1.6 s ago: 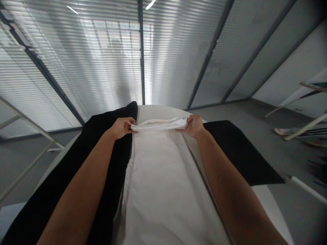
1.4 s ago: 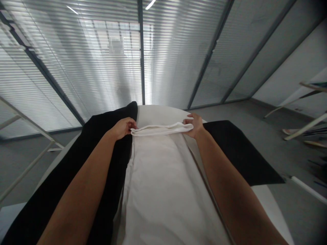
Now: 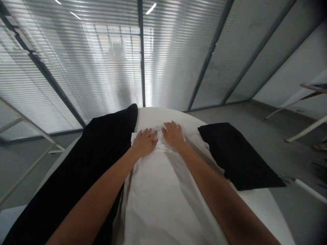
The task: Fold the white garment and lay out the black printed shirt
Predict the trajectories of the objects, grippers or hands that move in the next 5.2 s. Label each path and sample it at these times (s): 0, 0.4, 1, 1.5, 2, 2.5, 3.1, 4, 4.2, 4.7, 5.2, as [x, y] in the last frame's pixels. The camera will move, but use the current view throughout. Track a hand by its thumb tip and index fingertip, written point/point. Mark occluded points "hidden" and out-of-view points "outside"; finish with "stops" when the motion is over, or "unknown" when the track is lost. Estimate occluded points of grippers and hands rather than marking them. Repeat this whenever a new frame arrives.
left hand: [157, 140]/[156, 132] [154, 141]/[151, 131] [145, 136]/[145, 132] [138, 134]/[138, 133] [136, 137]/[137, 134] [138, 133]/[136, 129] [134, 123]/[131, 119] [132, 131]/[133, 130] [134, 136]/[132, 135] [132, 142]/[132, 133] [156, 146]/[154, 135]
right hand: [164, 129]/[164, 125] [164, 135]/[164, 128] [183, 130]/[181, 131] [184, 132]/[181, 130] [178, 132]/[178, 129] [175, 129]/[178, 127] [182, 117]/[183, 117] [180, 127]/[181, 129] [177, 130]/[178, 129] [180, 135]/[177, 132] [163, 136]/[165, 131]

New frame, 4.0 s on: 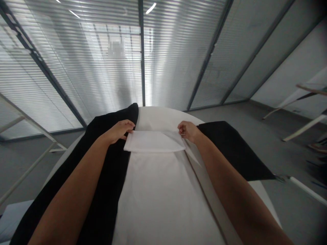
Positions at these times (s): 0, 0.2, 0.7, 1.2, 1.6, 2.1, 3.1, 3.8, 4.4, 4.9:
white garment: [161, 188] [161, 188] [160, 188] [159, 188] [158, 186] [160, 197] [160, 200] [160, 199] [160, 193] [161, 196]
left hand: [134, 129]/[134, 128] [135, 134]/[133, 133] [134, 139]/[133, 131] [157, 144]/[154, 133] [153, 140]/[149, 131] [148, 140]/[148, 135] [132, 139]/[133, 128] [130, 131]/[132, 124] [133, 129]/[133, 125] [126, 133]/[129, 132]
right hand: [179, 125]/[180, 127] [176, 128]/[177, 127] [179, 133]/[176, 130] [163, 134]/[164, 130] [164, 135]/[167, 129] [171, 136]/[170, 134] unknown

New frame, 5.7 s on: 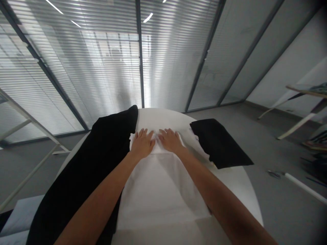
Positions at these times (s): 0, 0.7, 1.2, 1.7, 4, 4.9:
white garment: [159, 181] [160, 182] [160, 181] [160, 180] [161, 156] [158, 158]
left hand: [153, 139]/[152, 131] [139, 137]/[139, 133] [135, 137]/[138, 134] [132, 140]/[138, 136] [137, 146]/[136, 134] [146, 154]/[143, 144]
right hand: [161, 134]/[162, 130] [169, 134]/[168, 132] [173, 136]/[170, 134] [175, 135]/[173, 133] [180, 136]/[178, 134] [168, 149]/[166, 141]

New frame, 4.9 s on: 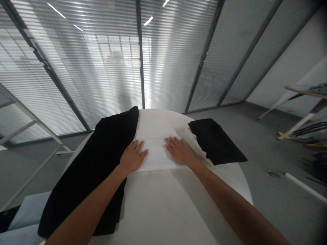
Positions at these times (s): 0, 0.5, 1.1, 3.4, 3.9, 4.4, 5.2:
white garment: [158, 155] [155, 155] [158, 154] [219, 138] [221, 140] stops
left hand: [147, 151]/[143, 142] [137, 151]/[136, 145] [123, 146]/[123, 143] [123, 147]/[123, 143] [123, 147]/[123, 143] [125, 149]/[125, 145] [125, 150]/[126, 148]

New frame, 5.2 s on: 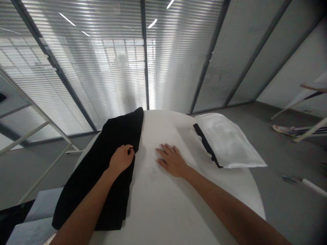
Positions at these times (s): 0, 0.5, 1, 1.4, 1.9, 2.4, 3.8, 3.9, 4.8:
black shirt with pink print: [103, 169] [103, 169] [108, 173] [108, 177] [113, 175] [114, 174] [135, 178] [139, 182] [147, 189]
right hand: [159, 160]/[157, 150] [159, 160]/[157, 150] [159, 161]/[157, 151] [159, 161]/[157, 151] [162, 158]/[158, 152] [156, 170]/[150, 158] [183, 158]/[181, 159] [183, 154]/[182, 152] unknown

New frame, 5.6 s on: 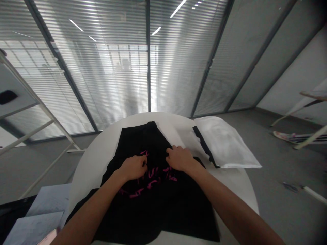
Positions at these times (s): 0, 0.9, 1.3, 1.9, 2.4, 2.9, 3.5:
black shirt with pink print: [148, 185] [152, 180] stops
left hand: [145, 165]/[146, 164] [123, 136]/[122, 134] [113, 136]/[111, 132] [128, 142]/[124, 139] [130, 142]/[126, 138] [130, 142]/[126, 138] [135, 141]/[134, 137]
right hand: [168, 156]/[168, 153] [175, 128]/[173, 133] [194, 120]/[203, 116] [173, 135]/[175, 132] [222, 124]/[223, 117] [166, 134]/[163, 132] [158, 141]/[159, 135]

